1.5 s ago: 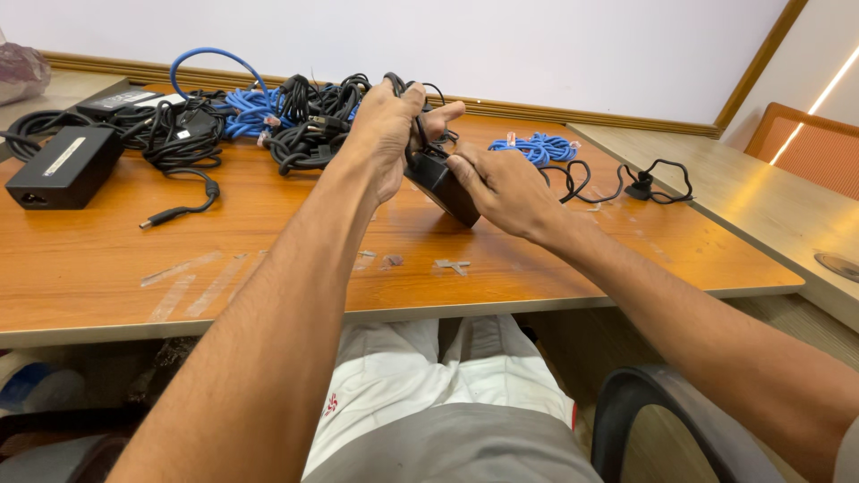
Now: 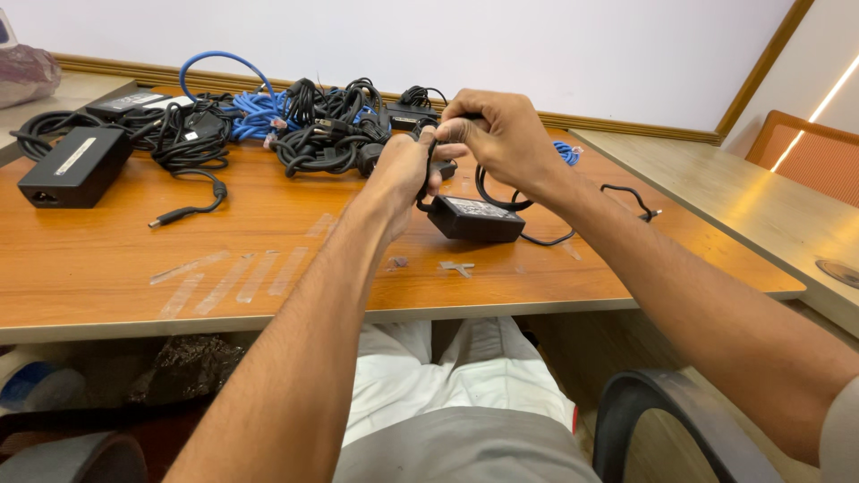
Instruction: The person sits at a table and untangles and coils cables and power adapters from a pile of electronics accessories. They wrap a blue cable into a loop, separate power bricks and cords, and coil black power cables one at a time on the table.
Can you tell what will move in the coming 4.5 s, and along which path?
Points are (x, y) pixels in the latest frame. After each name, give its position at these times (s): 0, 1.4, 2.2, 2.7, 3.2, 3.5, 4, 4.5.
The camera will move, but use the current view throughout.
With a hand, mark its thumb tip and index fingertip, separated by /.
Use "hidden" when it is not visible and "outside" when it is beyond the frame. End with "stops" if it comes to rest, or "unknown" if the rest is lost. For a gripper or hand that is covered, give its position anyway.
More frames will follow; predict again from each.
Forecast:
black laptop power adapter with cord: (472, 219) (478, 237) (439, 222) (455, 234) (418, 231) (431, 232) (451, 251) (417, 228)
left hand: (426, 126)/(444, 155) (406, 104)/(450, 138) (384, 105)/(394, 128) (374, 120)/(395, 135) (363, 128)/(363, 128) (386, 99)/(405, 140) (390, 116)/(409, 148) (327, 122)/(319, 130)
right hand: (441, 129)/(447, 132) (439, 115)/(441, 133) (406, 106)/(407, 113) (411, 176)/(417, 193) (397, 186)/(394, 179) (399, 128)/(409, 127) (410, 147)/(399, 175) (420, 199)/(431, 199)

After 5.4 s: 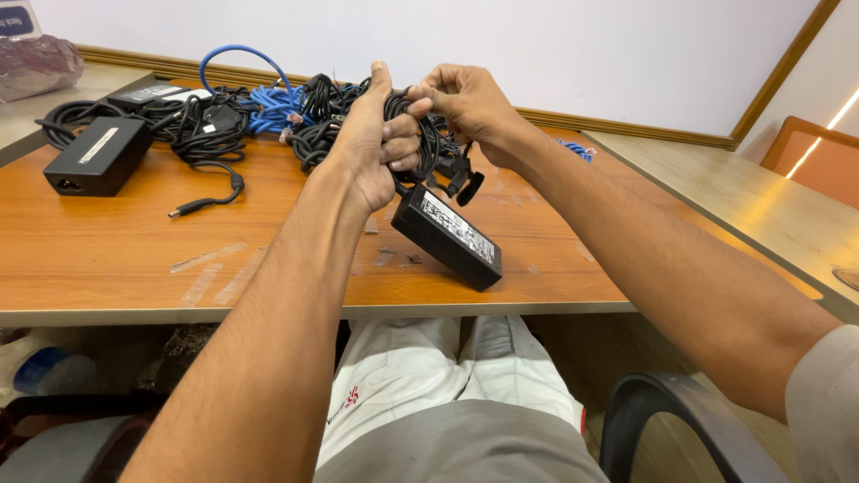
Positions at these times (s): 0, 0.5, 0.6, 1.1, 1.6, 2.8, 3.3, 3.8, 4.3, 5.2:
black laptop power adapter with cord: (446, 236) (425, 223) (422, 220) (421, 226) (422, 219) (431, 236) (431, 238) (432, 236) (429, 240) (425, 238)
left hand: (371, 62)/(422, 110) (334, 73)/(339, 101) (322, 74)/(331, 100) (308, 89)/(323, 109) (298, 84)/(333, 100) (344, 103)/(383, 125) (333, 126)/(370, 148) (369, 108)/(380, 157) (407, 145)/(393, 163) (379, 139)/(369, 155)
right hand: (413, 92)/(427, 103) (416, 120)/(420, 142) (433, 124)/(427, 135) (398, 160)/(397, 166) (410, 153)/(398, 146) (370, 142)/(376, 123) (372, 124)/(374, 126) (408, 145)/(413, 163) (441, 118)/(432, 142) (420, 165)/(402, 150)

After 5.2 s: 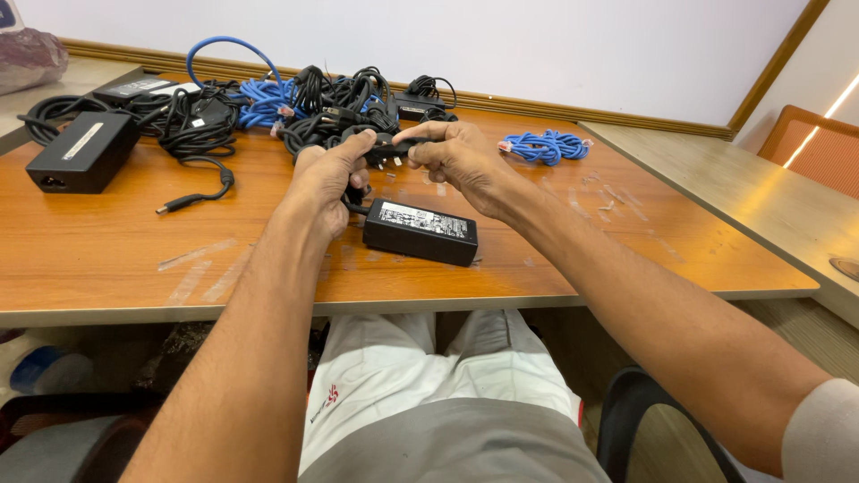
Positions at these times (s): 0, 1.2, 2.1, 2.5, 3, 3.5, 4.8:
black laptop power adapter with cord: (419, 232) (425, 235) (424, 234) (377, 254) (403, 271) (394, 255) (393, 260)
left hand: (370, 131)/(360, 148) (369, 133)/(363, 154) (356, 123)/(360, 142) (377, 119)/(371, 144) (406, 128)/(397, 157) (390, 128)/(404, 159) (396, 121)/(414, 162)
right hand: (412, 157)/(394, 143) (405, 162)/(387, 138) (414, 207)/(418, 214) (408, 214)/(404, 227) (414, 160)/(398, 159) (411, 182)/(408, 178) (443, 140)/(434, 137)

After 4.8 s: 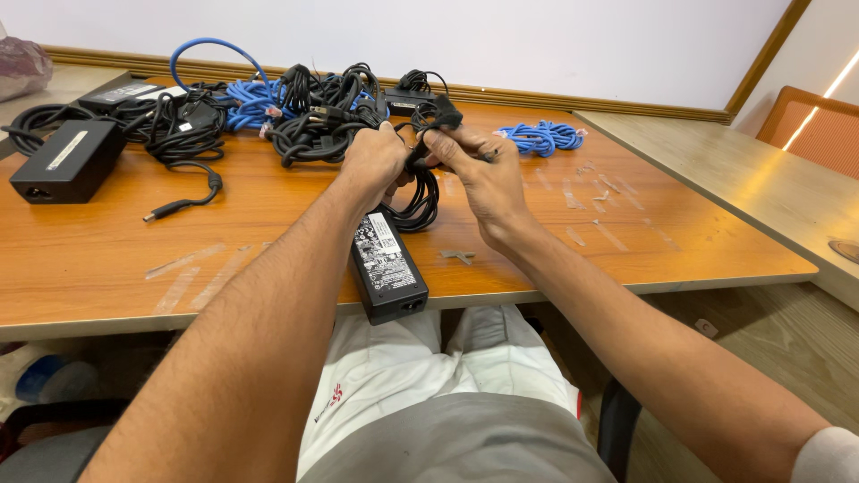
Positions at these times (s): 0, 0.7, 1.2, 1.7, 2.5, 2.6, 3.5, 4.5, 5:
left hand: (385, 121)/(404, 162) (400, 118)/(406, 166) (400, 119)/(414, 166) (389, 114)/(401, 163) (462, 102)/(463, 139) (470, 111)/(464, 143) (417, 167)/(431, 142) (437, 190)/(453, 157) (436, 186)/(446, 136)
right hand: (430, 140)/(422, 137) (424, 131)/(422, 147) (417, 149)/(442, 144) (441, 145)/(445, 146) (463, 87)/(465, 98) (464, 84)/(466, 95) (440, 183)/(441, 186) (451, 133)/(441, 118) (456, 150)/(446, 172)

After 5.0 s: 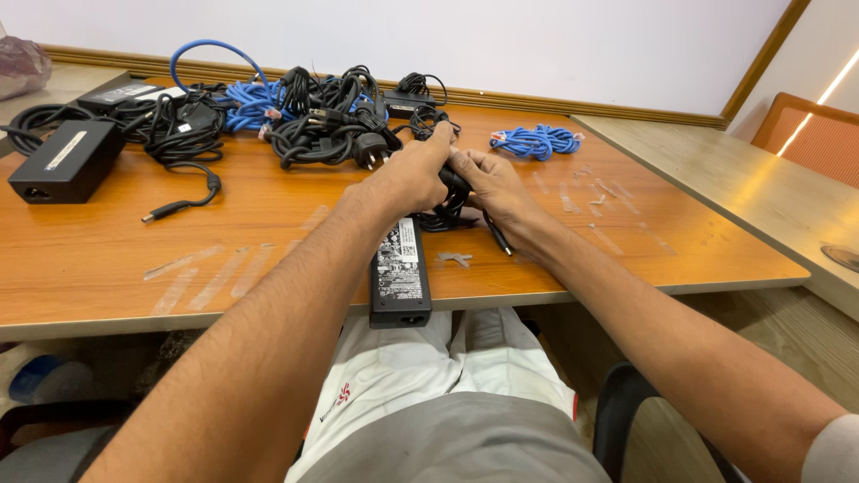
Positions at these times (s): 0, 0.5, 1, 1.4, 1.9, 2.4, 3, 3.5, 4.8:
black laptop power adapter with cord: (400, 267) (411, 270) (411, 272) (413, 271) (424, 278) (446, 270) (462, 260) (455, 245) (453, 254)
left hand: (436, 187)/(446, 138) (448, 200)/(453, 141) (440, 188)/(452, 141) (445, 195)/(460, 145) (444, 188)/(453, 139) (458, 166)/(453, 192) (438, 155)/(441, 180) (409, 148)/(415, 167) (434, 196)/(431, 179)
right hand: (457, 152)/(446, 173) (464, 143)/(445, 170) (463, 152)/(450, 164) (458, 156)/(453, 166) (468, 139)/(456, 141) (454, 131)/(453, 156) (458, 124)/(450, 142) (446, 161)/(447, 164) (456, 150)/(431, 165)

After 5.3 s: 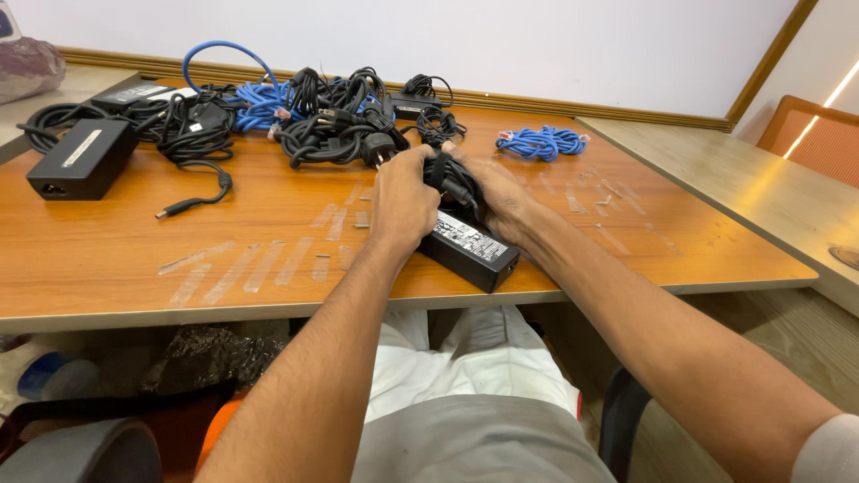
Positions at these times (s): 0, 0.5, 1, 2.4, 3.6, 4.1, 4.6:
left hand: (428, 190)/(435, 162) (434, 184)/(445, 161) (428, 183)/(447, 163) (437, 187)/(423, 157) (438, 185)/(420, 160) (436, 186)/(416, 164) (440, 188)/(415, 168)
right hand: (449, 144)/(441, 177) (448, 153)/(444, 179) (453, 166)/(442, 174) (444, 156)/(455, 154) (445, 188)/(441, 160) (457, 190)/(437, 153) (446, 186)/(446, 166)

